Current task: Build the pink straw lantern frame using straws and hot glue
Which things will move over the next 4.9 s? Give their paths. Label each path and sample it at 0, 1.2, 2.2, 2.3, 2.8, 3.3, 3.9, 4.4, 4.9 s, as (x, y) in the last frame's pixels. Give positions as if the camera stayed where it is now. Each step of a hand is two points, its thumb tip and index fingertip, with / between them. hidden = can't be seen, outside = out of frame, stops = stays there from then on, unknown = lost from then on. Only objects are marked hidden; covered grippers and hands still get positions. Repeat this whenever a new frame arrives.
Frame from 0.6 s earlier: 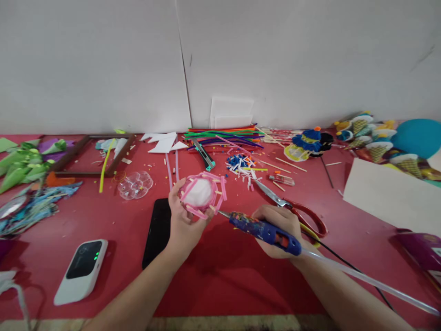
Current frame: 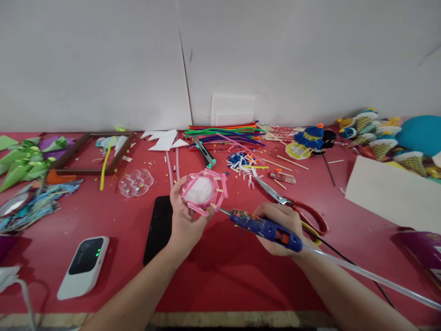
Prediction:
pink straw lantern frame: (203, 192) (203, 191) (203, 191) (202, 191) (202, 183) (208, 186) stops
left hand: (214, 207)/(188, 183) (216, 206)/(188, 180) (215, 208)/(188, 181) (214, 206)/(187, 180) (213, 200)/(192, 180) (217, 206)/(193, 187) stops

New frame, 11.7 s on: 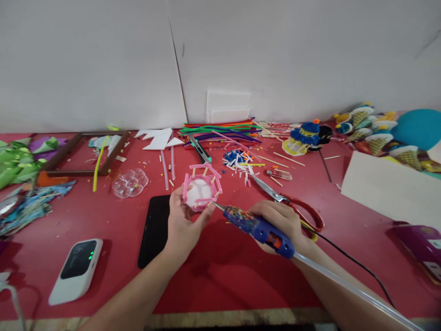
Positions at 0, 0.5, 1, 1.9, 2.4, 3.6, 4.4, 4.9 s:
pink straw lantern frame: (202, 187) (200, 187) (198, 182) (219, 209) (206, 233) (208, 235) (213, 241) (214, 242)
blue hot glue gun: (258, 230) (257, 229) (276, 230) (336, 206) stops
short pink straw piece: hidden hidden hidden (210, 178) (206, 178) (234, 208) (231, 215) (232, 213)
left hand: (212, 206)/(191, 191) (211, 205)/(191, 190) (209, 204)/(187, 187) (225, 235)/(210, 211) (213, 268)/(187, 226) (207, 263)/(183, 235) (184, 193)/(193, 183) (217, 255)/(213, 208)
right hand: (253, 224)/(249, 221) (255, 223)/(249, 220) (262, 229)/(258, 222) (315, 181)/(299, 172) (211, 179)/(210, 181) (233, 207)/(230, 208) (226, 217)/(228, 200) (236, 229)/(233, 200)

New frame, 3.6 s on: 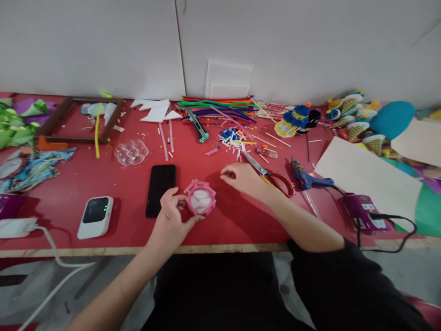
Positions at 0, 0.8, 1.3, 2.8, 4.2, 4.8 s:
pink straw lantern frame: (201, 199) (205, 203) (205, 204) (206, 205) (207, 207) (205, 203)
short pink straw piece: (224, 175) (221, 181) (222, 175) (214, 195) stops
left hand: (200, 216)/(180, 196) (184, 159)/(190, 153) (209, 204)/(206, 176) (192, 176)/(202, 178) (204, 184)/(208, 181) (194, 175)/(200, 178)
right hand: (223, 178)/(220, 178) (217, 186)/(219, 172) (224, 191)/(224, 170) (219, 207)/(211, 172) (221, 214)/(216, 170) (217, 207)/(218, 179)

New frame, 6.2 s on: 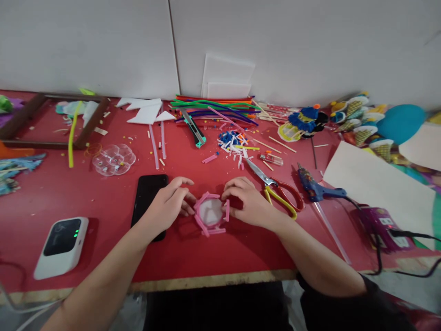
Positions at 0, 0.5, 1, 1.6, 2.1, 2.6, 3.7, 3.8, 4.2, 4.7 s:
pink straw lantern frame: (211, 214) (211, 232) (211, 233) (207, 231) (213, 221) (208, 184) (214, 189) stops
blue hot glue gun: (314, 188) (314, 188) (314, 188) (314, 188) (314, 186) (261, 200) (254, 213) stops
left hand: (187, 191)/(192, 188) (203, 212)/(207, 212) (202, 212)/(200, 210) (203, 209)/(207, 213) (203, 208)/(204, 205) (190, 185)/(193, 183) (194, 189)/(200, 187) stops
right hand: (222, 209)/(221, 203) (215, 215)/(214, 214) (214, 216)/(217, 217) (257, 187)/(246, 185) (323, 192)/(316, 182) (247, 208)/(245, 206) (249, 216)/(247, 215) (250, 216)/(247, 215) (249, 216)/(250, 218) (249, 217)/(246, 215)

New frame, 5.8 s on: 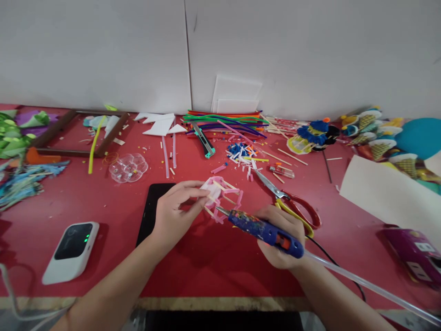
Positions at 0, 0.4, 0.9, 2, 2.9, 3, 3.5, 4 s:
blue hot glue gun: (266, 233) (273, 230) (278, 225) stops
right hand: (260, 232)/(255, 227) (266, 228)/(261, 226) (270, 226)/(265, 222) (270, 224)/(271, 226) stops

